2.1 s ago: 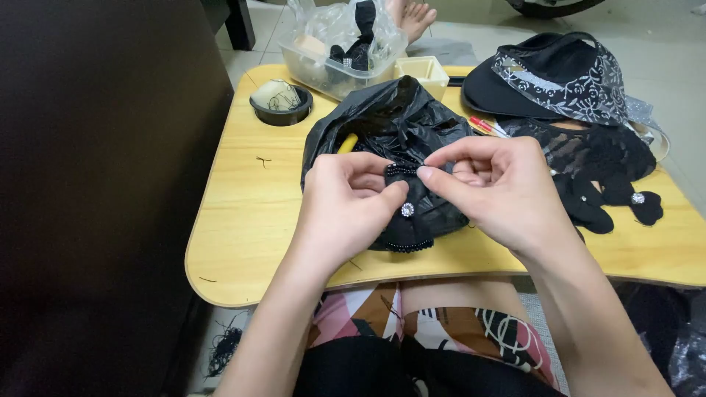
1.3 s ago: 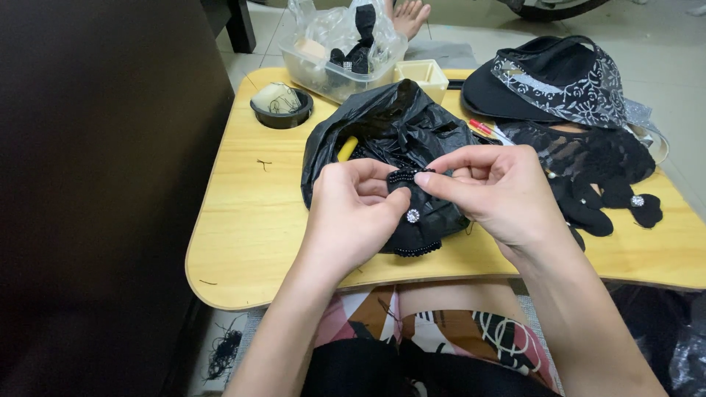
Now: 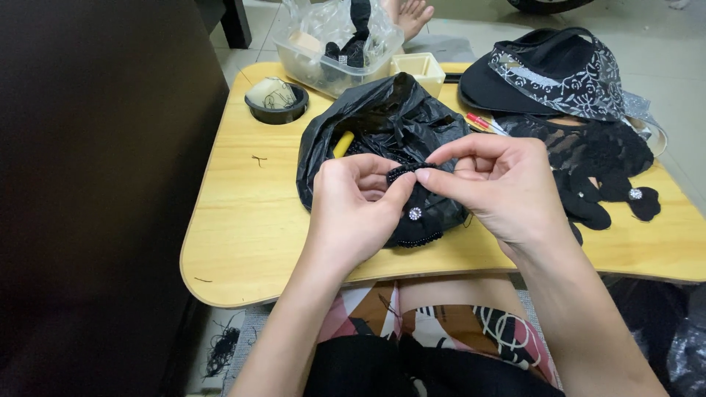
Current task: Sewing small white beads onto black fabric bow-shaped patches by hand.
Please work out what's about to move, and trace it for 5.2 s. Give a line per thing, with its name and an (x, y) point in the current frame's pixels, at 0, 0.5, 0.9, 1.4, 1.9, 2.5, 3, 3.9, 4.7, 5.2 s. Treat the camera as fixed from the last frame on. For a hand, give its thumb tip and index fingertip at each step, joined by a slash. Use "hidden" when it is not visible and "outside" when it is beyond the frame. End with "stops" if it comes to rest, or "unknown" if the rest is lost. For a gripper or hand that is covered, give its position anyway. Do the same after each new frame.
black beaded fabric bow with rhinestone: (415, 212) (404, 212) (326, 191) (237, 188) (291, 189) (389, 209) (390, 210) (396, 211) (389, 206) (399, 201)
threaded sewing needle: (420, 167) (410, 171) (458, 152) (494, 148) (454, 154) (394, 164) (390, 177) (397, 182) (391, 181) (409, 153)
left hand: (405, 181)/(404, 179) (395, 181)/(396, 184) (313, 164)/(316, 161) (216, 166)/(211, 158) (268, 165)/(262, 156) (371, 180)/(370, 181) (377, 180)/(376, 182) (384, 184)/(381, 181) (380, 181)/(378, 171) (397, 187)/(406, 173)
right hand: (428, 178)/(429, 169) (426, 177)/(428, 172) (465, 161)/(463, 162) (505, 153)/(506, 151) (508, 121)/(500, 134) (408, 182)/(401, 175) (400, 193)/(395, 195) (407, 194)/(399, 198) (401, 194)/(389, 188) (429, 152)/(419, 156)

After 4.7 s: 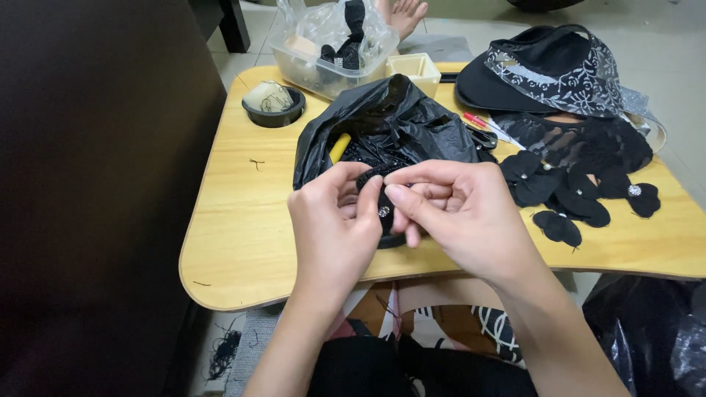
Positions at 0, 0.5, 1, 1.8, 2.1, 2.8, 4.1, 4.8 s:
black beaded fabric bow with rhinestone: (384, 210) (393, 204) (327, 194) (340, 216) (353, 211) (356, 204) (370, 196) (376, 200)
threaded sewing needle: (385, 184) (403, 156) (393, 165) (376, 180) (390, 190) (401, 190) (402, 177) (405, 176)
left hand: (375, 185)/(373, 175) (391, 190)/(399, 177) (326, 172)/(331, 157) (349, 189)/(357, 185) (365, 184)/(374, 172) (367, 187)/(363, 185) (386, 176)/(384, 184) (388, 182)/(388, 188)
right hand: (395, 198)/(383, 192) (422, 155)/(413, 159) (540, 117)/(526, 138) (398, 186)/(377, 185) (398, 202)/(400, 198) (411, 194)/(409, 196) (410, 173)/(405, 168) (409, 176)/(406, 171)

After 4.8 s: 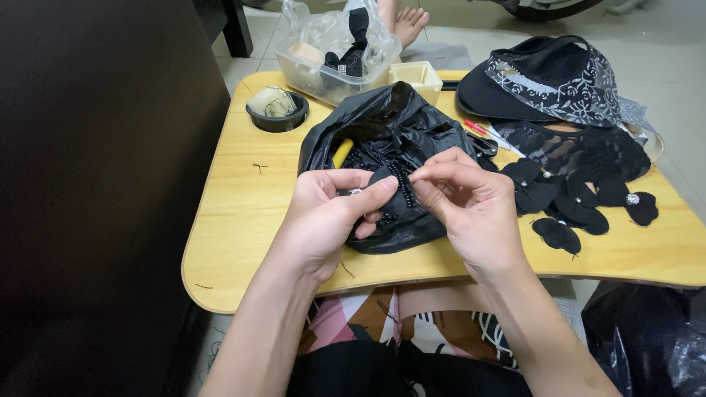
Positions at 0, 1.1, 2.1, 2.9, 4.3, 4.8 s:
black beaded fabric bow with rhinestone: (378, 203) (381, 206) (384, 203) (366, 194) (332, 204) (360, 213)
threaded sewing needle: (407, 180) (410, 181) (418, 176) hidden hidden (393, 202)
left hand: (391, 185)/(391, 191) (394, 189)/(394, 194) (406, 186)/(404, 193) (391, 189)/(389, 193) (349, 187)/(348, 190) (377, 212)/(380, 220)
right hand: (411, 180)/(409, 175) (411, 183)/(407, 177) (410, 186)/(413, 174) (399, 194)/(399, 179) (459, 158)/(453, 149) (409, 198)/(403, 195)

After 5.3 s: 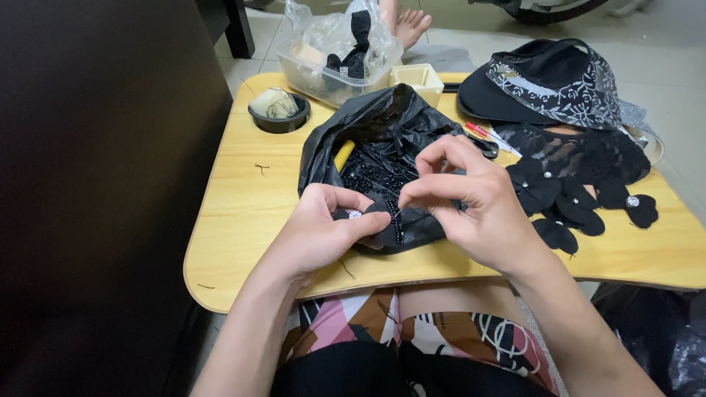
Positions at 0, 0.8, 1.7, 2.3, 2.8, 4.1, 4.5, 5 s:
black beaded fabric bow with rhinestone: (363, 215) (366, 211) (389, 220) (338, 202) (305, 194) (387, 225) (355, 220) (327, 216)
threaded sewing needle: (398, 210) (397, 207) (444, 193) (471, 184) (535, 173) hidden hidden hidden
left hand: (381, 219)/(380, 225) (385, 215)/(388, 219) (397, 188)/(390, 184) (335, 173)/(332, 153) (296, 168)/(293, 150) (384, 192)/(379, 187) (350, 188)/(346, 185) (327, 182)/(323, 179)
right hand: (424, 206)/(404, 202) (410, 207)/(401, 203) (406, 191)/(401, 204) (489, 186)/(486, 183) (550, 165)/(551, 168) (453, 168)/(424, 127) (436, 177)/(443, 200) (446, 179)/(455, 205)

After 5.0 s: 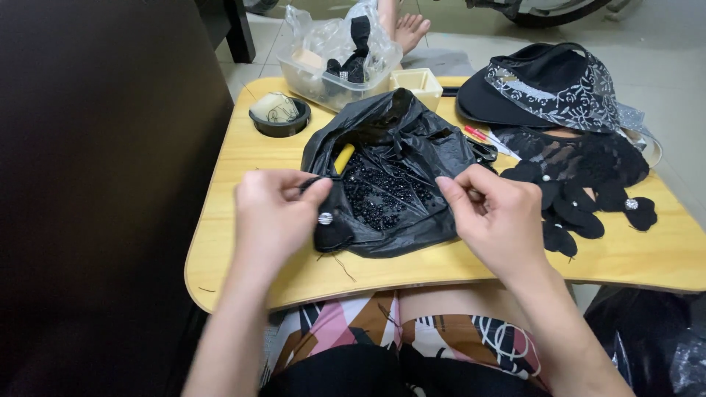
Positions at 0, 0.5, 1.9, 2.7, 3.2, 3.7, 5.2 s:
black beaded fabric bow with rhinestone: (327, 217) (262, 208) (275, 217) (261, 212) stops
left hand: (326, 183)/(321, 181) (260, 178)/(255, 178) (266, 192)/(268, 187) (242, 196)/(249, 184) stops
right hand: (444, 179)/(453, 205) (460, 176)/(470, 204) (526, 149)/(517, 145) (416, 215)/(411, 214) (416, 213)/(403, 218) (419, 215)/(406, 217) (409, 212)/(395, 211)

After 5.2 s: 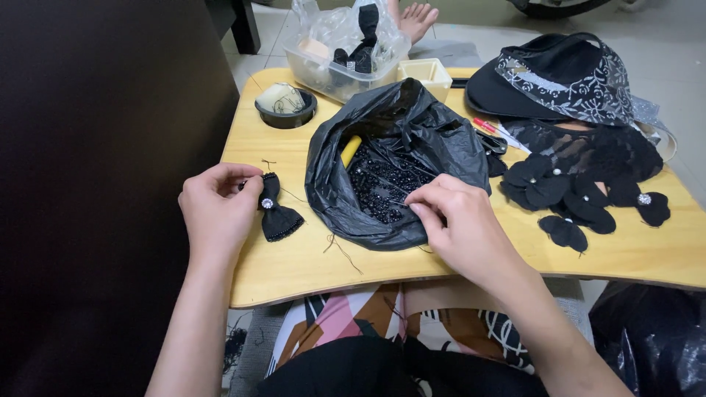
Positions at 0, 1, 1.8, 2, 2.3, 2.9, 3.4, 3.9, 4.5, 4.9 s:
threaded sewing needle: (400, 205) (393, 201) (411, 202) (411, 202) (410, 201) (421, 196) (421, 203) (421, 207) stops
right hand: (419, 206)/(405, 205) (412, 207)/(391, 203) (429, 209)/(419, 207) (429, 209)/(419, 208) (426, 208)/(416, 208) (430, 198)/(410, 177) (439, 213)/(428, 208) (440, 215)/(429, 213) (437, 216)/(420, 206) (443, 215)/(432, 212)

